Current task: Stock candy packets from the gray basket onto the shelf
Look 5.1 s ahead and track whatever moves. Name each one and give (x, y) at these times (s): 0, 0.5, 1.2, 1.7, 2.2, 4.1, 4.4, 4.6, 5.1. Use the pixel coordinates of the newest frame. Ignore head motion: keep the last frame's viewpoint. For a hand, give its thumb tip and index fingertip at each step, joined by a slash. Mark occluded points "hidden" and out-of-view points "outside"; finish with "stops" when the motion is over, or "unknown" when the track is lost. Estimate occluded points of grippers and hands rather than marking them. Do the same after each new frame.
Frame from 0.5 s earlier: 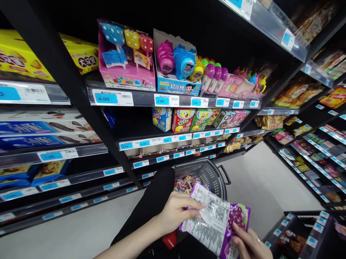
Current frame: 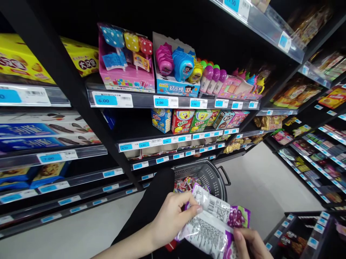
purple grape candy packet: (214, 224) (220, 211) (210, 216) (212, 215) (214, 213) hidden hidden hidden hidden
purple grape candy packet: hidden hidden hidden hidden hidden (222, 168) (229, 193) (221, 200) (207, 229)
left hand: (202, 207)/(197, 214) (196, 215)/(207, 200) (187, 192)/(192, 203) (190, 201)/(192, 204) (192, 197)/(197, 196) (217, 172)/(220, 175) (223, 212)/(228, 205) (213, 194)/(215, 173) (212, 228)/(221, 203)

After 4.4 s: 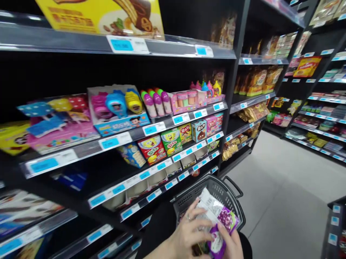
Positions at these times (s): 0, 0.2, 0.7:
purple grape candy packet: (217, 219) (200, 239) outside
left hand: (209, 254)/(214, 240) (178, 238)/(184, 203) outside/(182, 251)
right hand: (219, 223)/(214, 213) (210, 237)/(209, 220) outside/(199, 251)

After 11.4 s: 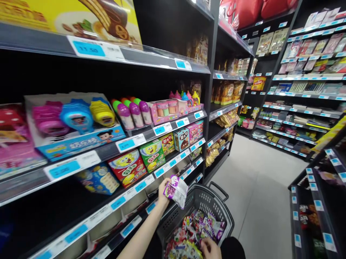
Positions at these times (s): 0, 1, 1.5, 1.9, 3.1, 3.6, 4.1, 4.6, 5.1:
purple grape candy packet: (176, 191) outside outside outside outside outside outside outside outside
left hand: (171, 182)/(171, 185) outside outside outside outside outside outside/(180, 256) outside outside
right hand: (201, 238)/(199, 239) outside outside outside outside outside outside outside outside

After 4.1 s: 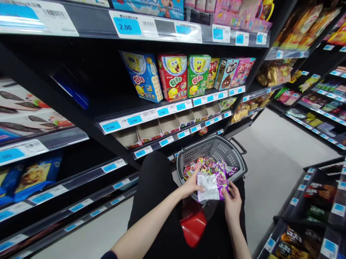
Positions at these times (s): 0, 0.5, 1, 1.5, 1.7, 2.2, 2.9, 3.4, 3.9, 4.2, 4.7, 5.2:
left hand: (205, 189)/(204, 165) (205, 183)/(206, 180) (201, 182)/(202, 178) (204, 182)/(202, 185) (203, 179)/(196, 185) (200, 171)/(200, 179) (199, 179)/(201, 177) (201, 181)/(202, 167) (201, 181)/(199, 177) (201, 177)/(200, 182) (202, 181)/(201, 169) (203, 178)/(202, 179)
right hand: (224, 188)/(229, 181) (222, 189)/(222, 186) (219, 189)/(220, 189) (224, 190)/(225, 190) (221, 190)/(222, 194) (226, 188)/(223, 189) (223, 192)/(221, 191) (226, 192)/(223, 187) (217, 190)/(215, 186) (219, 190)/(218, 188) (223, 192)/(224, 180) (216, 189)/(216, 185)

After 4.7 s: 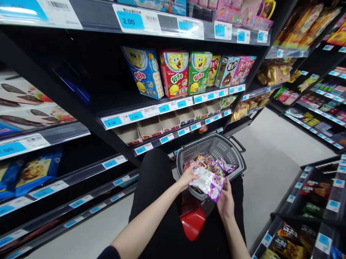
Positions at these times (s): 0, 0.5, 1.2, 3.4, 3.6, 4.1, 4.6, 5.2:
purple grape candy packet: hidden hidden hidden hidden (215, 108) (217, 157) (206, 177) (206, 171)
left hand: (202, 178)/(201, 166) (203, 174)/(202, 176) (202, 184)/(206, 170) (216, 99)/(213, 95) (214, 110)/(212, 107) (217, 171)/(218, 159) (199, 176)/(197, 160) (195, 165)/(196, 158)
right hand: (222, 187)/(223, 176) (216, 185)/(215, 181) (227, 184)/(219, 178) (221, 160)/(218, 158) (220, 155)/(217, 153) (222, 162)/(216, 156) (214, 176)/(214, 168) (214, 170)/(217, 170)

